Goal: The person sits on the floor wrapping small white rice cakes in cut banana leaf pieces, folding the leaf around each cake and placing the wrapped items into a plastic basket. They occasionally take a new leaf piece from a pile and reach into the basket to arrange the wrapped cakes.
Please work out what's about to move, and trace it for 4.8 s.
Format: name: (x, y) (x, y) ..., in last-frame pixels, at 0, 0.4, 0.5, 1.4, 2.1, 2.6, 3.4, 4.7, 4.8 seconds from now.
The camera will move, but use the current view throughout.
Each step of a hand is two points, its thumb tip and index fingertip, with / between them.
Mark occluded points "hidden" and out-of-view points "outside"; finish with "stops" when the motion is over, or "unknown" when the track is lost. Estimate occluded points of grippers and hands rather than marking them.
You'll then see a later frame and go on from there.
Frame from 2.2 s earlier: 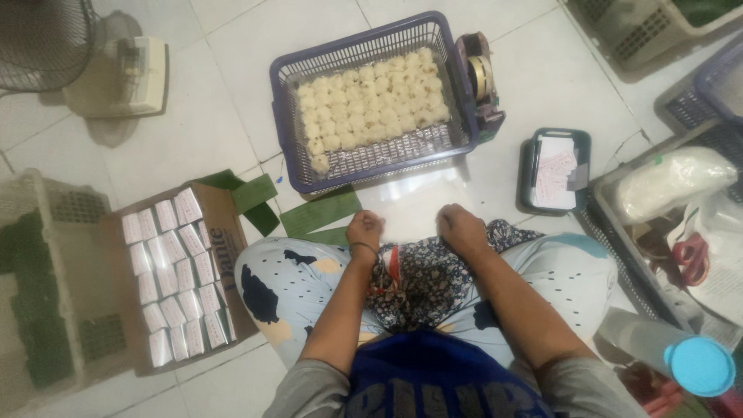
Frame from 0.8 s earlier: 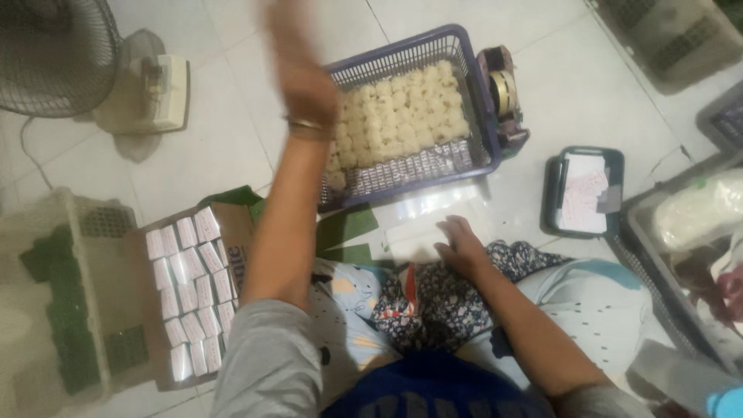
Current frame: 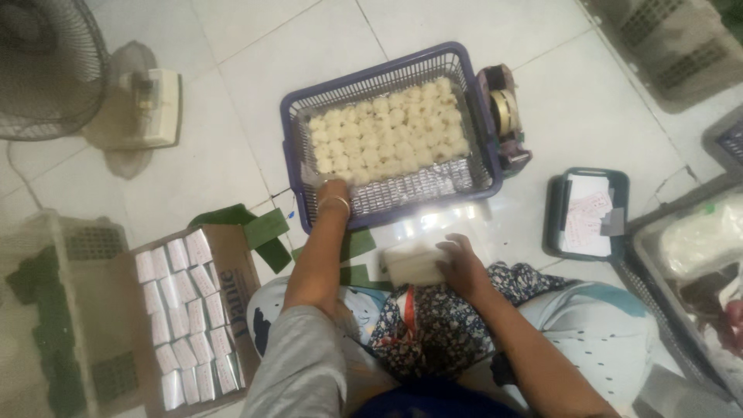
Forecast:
small white rice cake: (366, 211) (387, 219) (396, 229) (390, 311) (370, 327) (366, 335) (378, 337) hidden hidden
clear plastic wrapping sheet: (319, 176) (369, 205) (380, 216) (389, 297) (374, 306) (363, 319) (384, 315) (386, 280) (389, 283)
left hand: (344, 192)/(342, 190) (379, 217)/(376, 206) (390, 232)/(384, 219) (317, 308)/(367, 251) (304, 313)/(368, 251) (322, 317)/(355, 254) (344, 303)/(383, 252) (392, 292)/(388, 255) (394, 284)/(385, 253)
right hand: (439, 264)/(441, 246) (436, 248)/(436, 239) (426, 257)/(430, 239) (410, 293)/(412, 278) (394, 303)/(393, 291) (397, 317)/(391, 304) (401, 321)/(398, 313) (391, 311)/(394, 290) (397, 309)/(401, 288)

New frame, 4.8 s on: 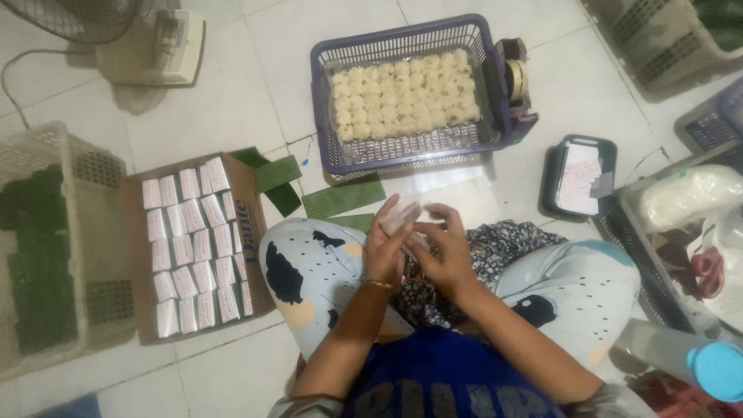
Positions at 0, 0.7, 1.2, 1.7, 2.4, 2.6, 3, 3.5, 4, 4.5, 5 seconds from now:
small white rice cake: hidden (405, 231) (437, 247) (441, 230) (442, 228) (472, 190) (496, 166) (534, 129) (459, 219) (490, 192) (401, 188)
clear plastic wrapping sheet: (403, 222) (403, 225) (428, 245) (431, 229) (436, 225) (466, 186) outside (522, 127) (450, 218) (484, 191) (392, 190)
cut green banana leaf strip: (344, 196) (344, 196) (344, 196) (344, 196) (344, 196) (344, 196) (344, 196) (344, 196) (344, 196) (334, 191) (395, 188)
left hand: (409, 221)/(400, 197) (395, 219)/(387, 206) (325, 196)/(315, 182) (301, 170)/(260, 147) (212, 154)/(142, 147) (326, 208)/(311, 190) (353, 219)/(336, 214) (344, 202)/(335, 197) (328, 191)/(319, 182) (338, 177)/(332, 181) (381, 150)/(408, 142)
right hand: (410, 243)/(415, 224) (412, 235)/(414, 216) (443, 243)/(433, 236) (440, 239)/(437, 220) (446, 225)/(438, 215) (478, 183)/(473, 177) outside (546, 146)/(531, 120) (463, 212)/(453, 205) (484, 191)/(478, 181) (414, 197)/(410, 170)

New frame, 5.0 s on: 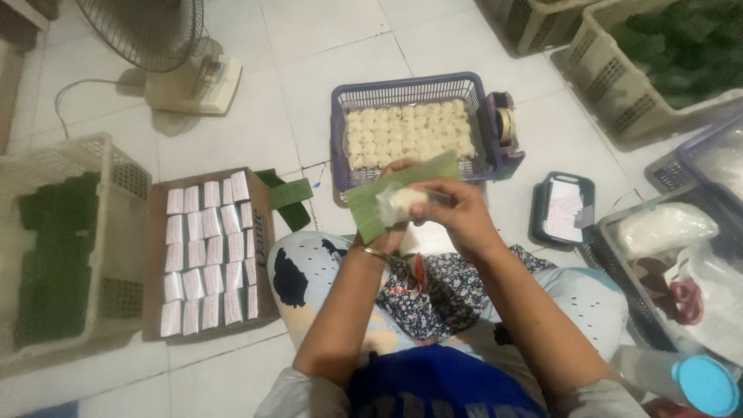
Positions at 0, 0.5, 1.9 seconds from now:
cut green banana leaf strip: (403, 194) (419, 185) (439, 199)
left hand: (391, 168)/(414, 165) (414, 192)/(411, 166) (432, 203)/(405, 176)
right hand: (417, 208)/(415, 187) (427, 216)/(418, 192) (445, 209)/(453, 187)

